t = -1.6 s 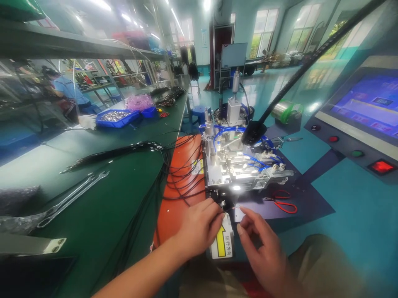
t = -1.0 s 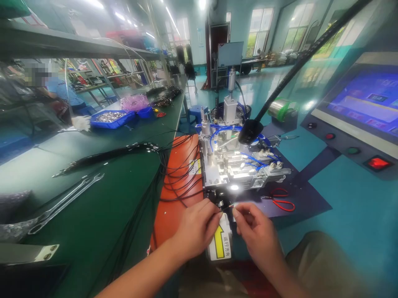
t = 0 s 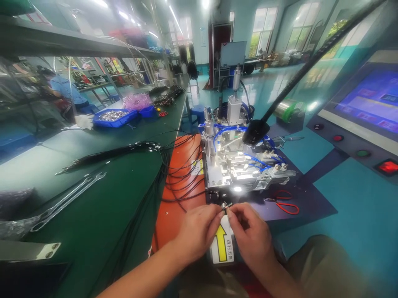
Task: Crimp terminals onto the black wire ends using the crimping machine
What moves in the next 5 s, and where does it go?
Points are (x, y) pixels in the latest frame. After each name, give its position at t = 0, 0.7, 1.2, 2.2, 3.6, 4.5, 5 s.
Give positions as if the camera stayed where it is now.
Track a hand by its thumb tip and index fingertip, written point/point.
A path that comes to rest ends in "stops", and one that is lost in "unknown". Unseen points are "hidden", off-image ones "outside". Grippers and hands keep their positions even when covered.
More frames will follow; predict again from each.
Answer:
right hand: (230, 212)/(229, 217) (229, 210)/(229, 214) (228, 210)/(229, 213) (230, 209)/(234, 219) (226, 206)/(228, 213) (238, 209)/(236, 212) (232, 208)/(233, 216)

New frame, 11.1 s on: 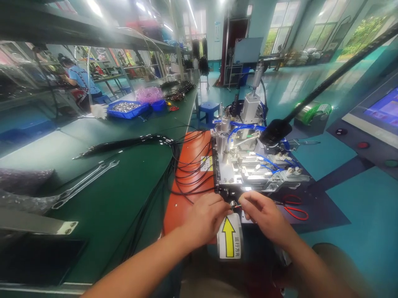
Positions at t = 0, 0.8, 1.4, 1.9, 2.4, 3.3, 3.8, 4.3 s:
left hand: (230, 211)/(230, 212) (222, 205)/(230, 203) stops

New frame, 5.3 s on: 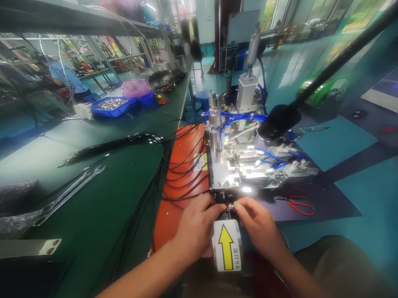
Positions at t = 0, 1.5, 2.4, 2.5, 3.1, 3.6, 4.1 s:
left hand: (216, 211)/(225, 208) (216, 212)/(224, 209) (220, 213)/(224, 210) (220, 213)/(224, 210) (219, 228)/(225, 209) (222, 221)/(226, 210) (222, 222)/(226, 210)
right hand: (235, 204)/(235, 214) (234, 202)/(233, 212) (238, 213)/(234, 215) (237, 211)/(235, 216) (238, 205)/(234, 207) (233, 203)/(229, 206) (235, 204)/(233, 208)

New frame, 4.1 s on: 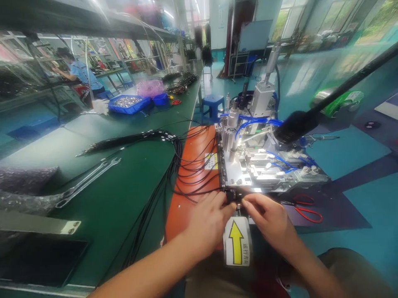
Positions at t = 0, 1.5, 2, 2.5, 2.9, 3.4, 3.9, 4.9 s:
black wire: hidden hidden (165, 173) (178, 193) (240, 221) (246, 214) (246, 211) (243, 212)
left hand: (232, 218)/(236, 207) (200, 186)/(203, 189) (166, 174)/(160, 178) (181, 194)/(183, 199) (240, 225)/(243, 228) (239, 219)/(245, 216) (237, 214)/(242, 212) (235, 213)/(238, 217)

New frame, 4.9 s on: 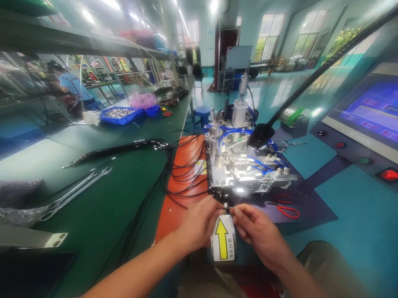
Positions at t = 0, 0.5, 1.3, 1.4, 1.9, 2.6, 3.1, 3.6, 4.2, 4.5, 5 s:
left hand: (220, 210)/(223, 215) (220, 210)/(222, 215) (222, 212)/(223, 216) (221, 212)/(223, 216) (221, 211)/(223, 215) (221, 213)/(222, 218) (222, 213)/(223, 217) (218, 209)/(223, 206) (211, 205)/(222, 205) stops
right hand: (235, 210)/(233, 219) (230, 210)/(230, 216) (231, 211)/(233, 210) (230, 210)/(233, 212) (230, 207)/(232, 210) (229, 209)/(230, 208) (235, 201)/(238, 213) (234, 200)/(239, 212) (232, 199)/(234, 211) (230, 200)/(231, 212) (229, 200)/(230, 211)

